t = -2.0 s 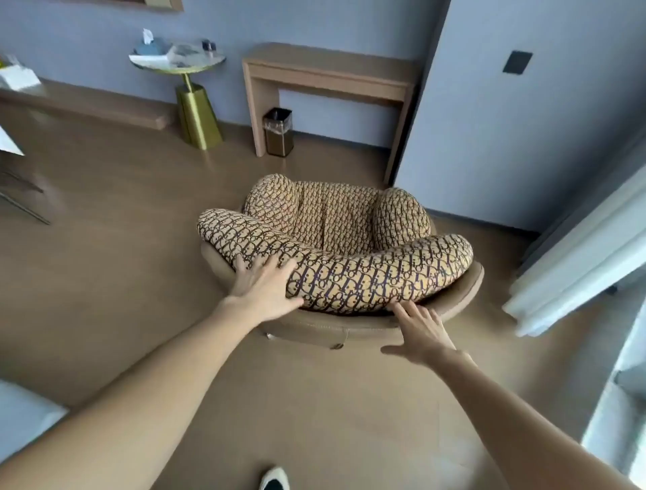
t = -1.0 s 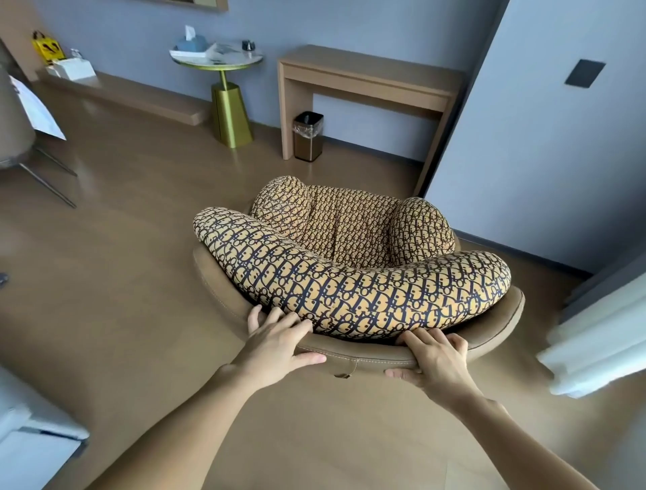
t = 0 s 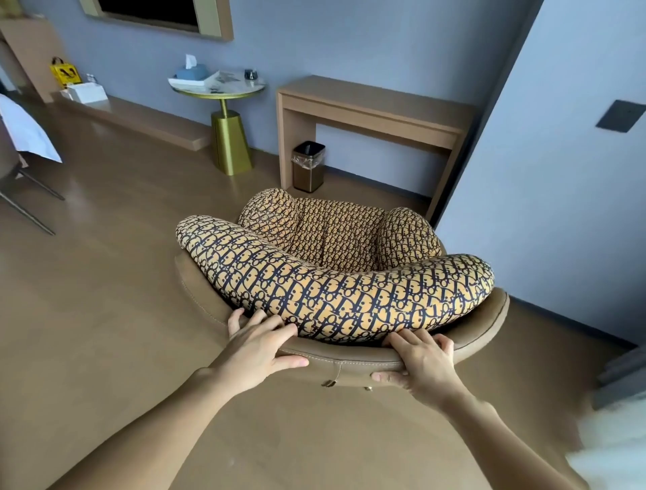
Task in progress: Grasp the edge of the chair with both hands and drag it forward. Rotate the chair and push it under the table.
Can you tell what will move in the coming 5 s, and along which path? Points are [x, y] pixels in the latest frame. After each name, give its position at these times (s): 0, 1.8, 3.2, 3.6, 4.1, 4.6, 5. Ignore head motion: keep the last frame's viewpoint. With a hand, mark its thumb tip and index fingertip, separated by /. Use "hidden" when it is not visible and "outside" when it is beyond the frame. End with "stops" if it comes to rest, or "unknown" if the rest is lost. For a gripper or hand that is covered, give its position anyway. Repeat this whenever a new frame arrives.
patterned brown armchair: [338, 283] [349, 209] [354, 241] stops
left hand: [307, 360]/[291, 339] [335, 208]/[321, 210] [188, 136]/[200, 141] [196, 122]/[205, 124] [229, 130]/[239, 133] [255, 156]/[269, 159] [268, 174]/[275, 178]
right hand: [371, 378]/[387, 351] [374, 214]/[380, 216] [263, 163]/[279, 159] [198, 139]/[209, 135] [238, 158]/[251, 160] [250, 179]/[265, 182] [261, 188]/[270, 191]

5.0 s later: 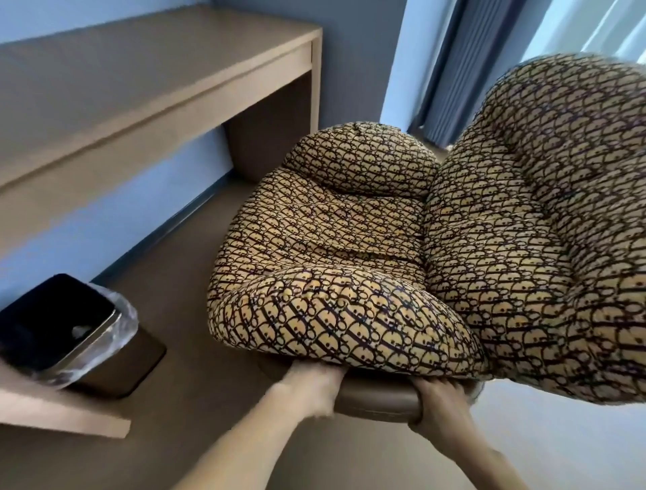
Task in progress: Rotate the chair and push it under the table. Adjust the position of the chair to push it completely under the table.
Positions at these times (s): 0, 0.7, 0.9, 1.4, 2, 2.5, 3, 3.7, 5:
patterned brown armchair: [434, 248] [429, 257] [422, 256] [414, 276] [412, 266] [412, 266] [412, 266] [412, 266] [419, 272]
left hand: [329, 408]/[337, 382] [241, 388]/[261, 357] [217, 394]/[242, 360] [190, 437]/[225, 378] unknown
right hand: [408, 418]/[404, 385] [302, 424]/[307, 388] [278, 432]/[289, 392] [273, 448]/[280, 409] unknown

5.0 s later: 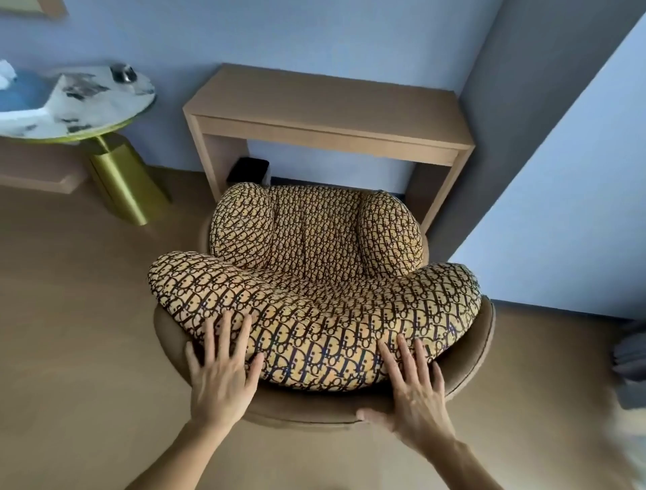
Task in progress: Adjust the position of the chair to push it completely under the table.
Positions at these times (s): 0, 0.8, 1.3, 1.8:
patterned brown armchair: [321, 298] [317, 292] [326, 265] [333, 241]
left hand: [259, 354]/[247, 320] [209, 315]/[200, 280] [242, 265]/[232, 238] [271, 231]/[259, 209]
right hand: [355, 411]/[384, 343] [312, 361]/[328, 325] [333, 301]/[345, 272] [354, 256]/[363, 231]

